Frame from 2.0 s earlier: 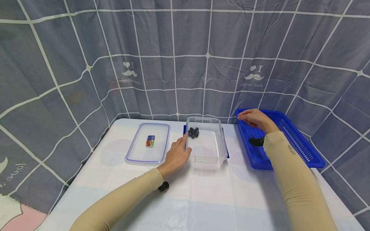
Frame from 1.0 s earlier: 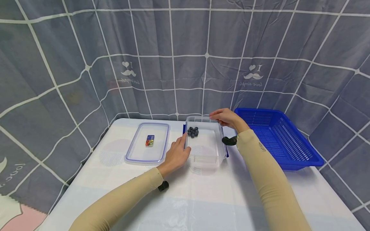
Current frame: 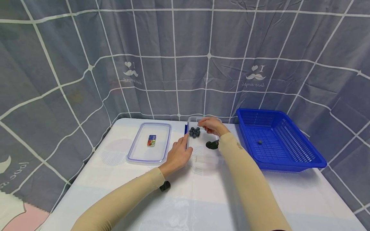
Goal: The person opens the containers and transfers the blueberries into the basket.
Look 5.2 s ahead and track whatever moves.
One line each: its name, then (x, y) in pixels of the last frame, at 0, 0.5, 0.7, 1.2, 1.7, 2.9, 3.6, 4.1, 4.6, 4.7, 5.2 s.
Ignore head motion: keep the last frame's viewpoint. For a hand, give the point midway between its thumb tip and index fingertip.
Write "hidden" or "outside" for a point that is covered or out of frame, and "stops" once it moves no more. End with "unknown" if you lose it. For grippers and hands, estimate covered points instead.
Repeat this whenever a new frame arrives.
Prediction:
blueberry: (198, 133) (198, 133) (198, 133) (198, 133) (198, 133) (198, 133) (199, 132) (200, 129) (199, 122) (199, 120) (202, 115)
right hand: (196, 124) (196, 129) (198, 130) (200, 132) (200, 133) (199, 132) (199, 132) (200, 130) (198, 120) (198, 119) (200, 114)

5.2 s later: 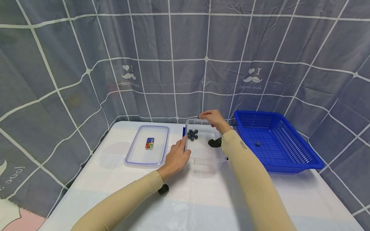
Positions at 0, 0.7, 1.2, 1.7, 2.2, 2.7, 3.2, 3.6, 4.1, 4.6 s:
blueberry: (199, 117) (220, 114) (241, 118) (253, 130) (255, 138) (250, 140) hidden hidden hidden hidden
right hand: (198, 116) (219, 113) (240, 117) (253, 130) (258, 137) (251, 129) (237, 120) (227, 118) (213, 120) (197, 122)

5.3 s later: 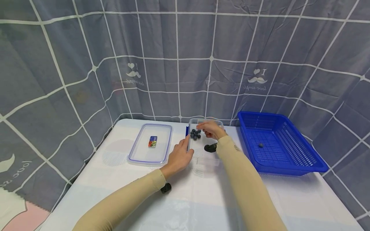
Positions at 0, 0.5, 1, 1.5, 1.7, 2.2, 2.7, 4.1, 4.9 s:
blueberry: (199, 137) (199, 137) (199, 137) (199, 137) (200, 137) (199, 136) (198, 130) (212, 119) (239, 121)
right hand: (195, 127) (196, 132) (197, 135) (197, 136) (197, 136) (197, 135) (196, 130) (210, 118) (239, 121)

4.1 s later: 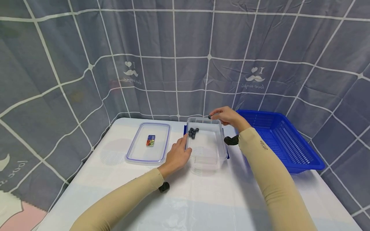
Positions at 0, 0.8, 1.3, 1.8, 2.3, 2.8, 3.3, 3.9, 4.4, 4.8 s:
blueberry: (209, 117) (237, 120) (250, 128) (257, 137) (254, 143) stops
right hand: (208, 116) (237, 120) (250, 128) (257, 139) (265, 140) (250, 129) (234, 120) (215, 119) (201, 121) (196, 125)

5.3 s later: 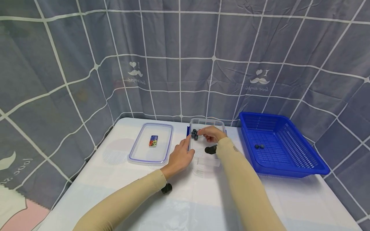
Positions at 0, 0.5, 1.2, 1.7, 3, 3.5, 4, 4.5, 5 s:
blueberry: (196, 139) (196, 139) (196, 139) (196, 139) (200, 128) (206, 122) (217, 118) (233, 118) (249, 124)
right hand: (196, 134) (195, 136) (194, 138) (194, 138) (199, 128) (205, 121) (216, 118) (233, 118) (249, 124)

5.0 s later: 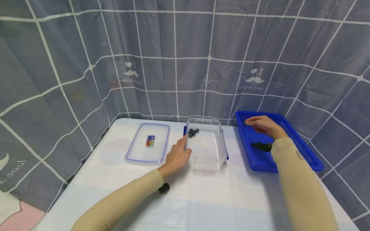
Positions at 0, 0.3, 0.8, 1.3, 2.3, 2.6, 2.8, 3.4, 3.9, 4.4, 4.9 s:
blueberry: (245, 123) (251, 129) (257, 140) (260, 143) hidden hidden hidden (259, 150) stops
right hand: (244, 123) (251, 129) (258, 140) (259, 144) (229, 122) (217, 121) (210, 120) (199, 122) (196, 127) (196, 130) (195, 131)

